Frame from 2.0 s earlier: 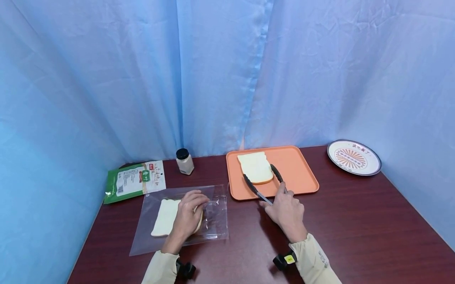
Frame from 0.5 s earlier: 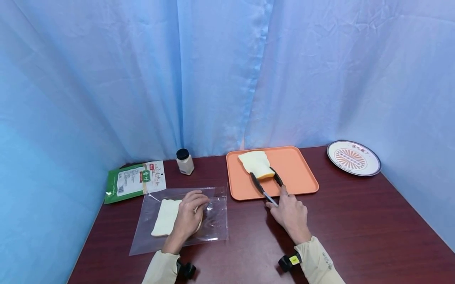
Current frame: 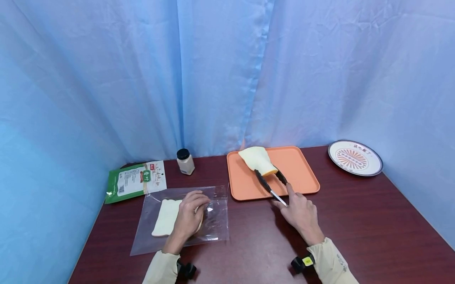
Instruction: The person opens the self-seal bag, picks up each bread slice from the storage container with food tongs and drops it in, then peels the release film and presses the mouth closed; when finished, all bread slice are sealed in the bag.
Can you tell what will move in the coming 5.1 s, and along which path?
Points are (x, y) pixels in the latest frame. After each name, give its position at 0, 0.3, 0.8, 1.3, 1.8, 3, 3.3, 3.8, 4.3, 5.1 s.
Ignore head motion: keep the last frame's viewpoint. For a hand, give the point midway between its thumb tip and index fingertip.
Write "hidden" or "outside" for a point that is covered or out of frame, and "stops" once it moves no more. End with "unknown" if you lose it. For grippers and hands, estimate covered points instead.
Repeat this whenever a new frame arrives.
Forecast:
black and steel food tongs: (284, 196) (293, 197) (308, 203) (318, 211) (310, 218) (288, 225) (282, 225) (268, 219) (255, 216) (240, 215)
white bread slice: (258, 160) (262, 159) (272, 165) (274, 175) (262, 188) (236, 210) (231, 211) (220, 212) (207, 213) (194, 212)
right hand: (283, 192) (291, 191) (306, 197) (315, 207) (307, 217) (286, 226) (281, 225) (268, 221) (254, 217) (240, 214)

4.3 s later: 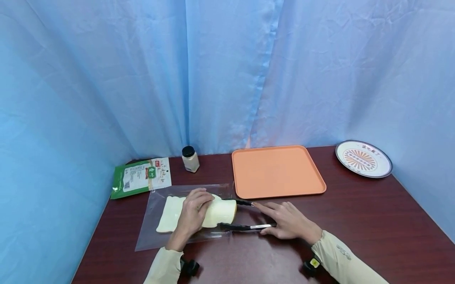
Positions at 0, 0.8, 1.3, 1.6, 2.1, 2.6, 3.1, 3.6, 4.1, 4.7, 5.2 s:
black and steel food tongs: (259, 216) (245, 214) (237, 213) (232, 211) (229, 212) (228, 212) (232, 212) (247, 212) (266, 210) (300, 210) (332, 213)
white bread slice: (212, 211) (199, 210) (190, 210) (185, 210) (182, 213) stops
right hand: (259, 217) (244, 214) (236, 213) (232, 211) (229, 212) (228, 213) (232, 214) (246, 213) (265, 211) (299, 208) (330, 209)

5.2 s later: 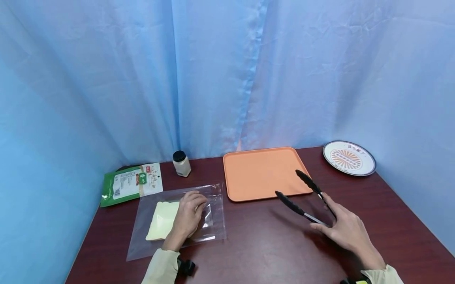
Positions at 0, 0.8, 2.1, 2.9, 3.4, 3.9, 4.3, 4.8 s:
black and steel food tongs: (321, 211) (353, 210) (357, 207) (355, 208) stops
left hand: (211, 200) (211, 201) (211, 200) (211, 200) (211, 199) (209, 198) (209, 193) (212, 182)
right hand: (319, 207) (352, 205) (354, 206) (353, 197) (325, 185) (278, 173) (255, 170) (235, 171)

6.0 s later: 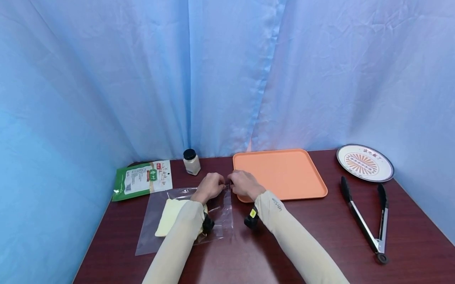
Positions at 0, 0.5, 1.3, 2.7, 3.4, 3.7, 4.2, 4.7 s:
right hand: (234, 183) (236, 183) (238, 180) (237, 181) (235, 180) (231, 182) (234, 182) (244, 185)

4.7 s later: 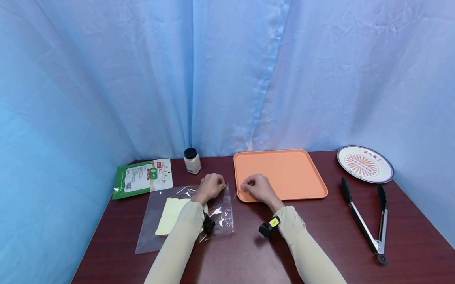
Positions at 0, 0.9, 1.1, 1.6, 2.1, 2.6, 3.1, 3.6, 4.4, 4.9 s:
thin clear release film strip: (232, 204) (237, 209) (239, 210) (246, 213) (252, 215) (269, 217) (288, 217) (289, 221) stops
left hand: (228, 184) (228, 184) (228, 185) (228, 185) (228, 185) (228, 185) (228, 184) (229, 185) (229, 177) (215, 171)
right hand: (245, 185) (259, 191) (262, 192) (269, 193) (275, 194) (289, 195) (306, 201) (317, 205) (320, 197) (286, 205)

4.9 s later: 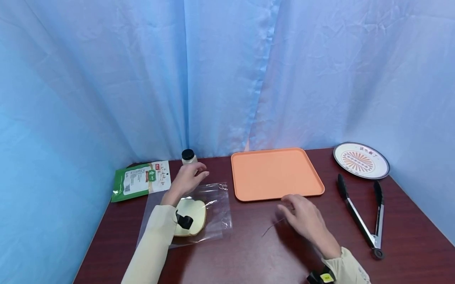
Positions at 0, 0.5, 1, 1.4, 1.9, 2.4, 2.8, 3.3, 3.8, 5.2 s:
white bread slice: (181, 217) (181, 217) (182, 218) (182, 222) (185, 228) (188, 229) (187, 229) (187, 229) (186, 229) (179, 226)
white bread slice: hidden hidden hidden (183, 225) (185, 231) (188, 232) (187, 232) (187, 232) (186, 233) (176, 216)
clear self-seal plastic bag: (186, 217) (186, 217) (187, 216) (185, 223) (185, 230) (186, 235) (185, 235) (185, 235) (185, 234) (173, 214)
left hand: (212, 171) (199, 184) (199, 195) unknown
right hand: (283, 202) (234, 233) (205, 258) (213, 252) (218, 232) (217, 217) (217, 215) (224, 204) (218, 205) (204, 201)

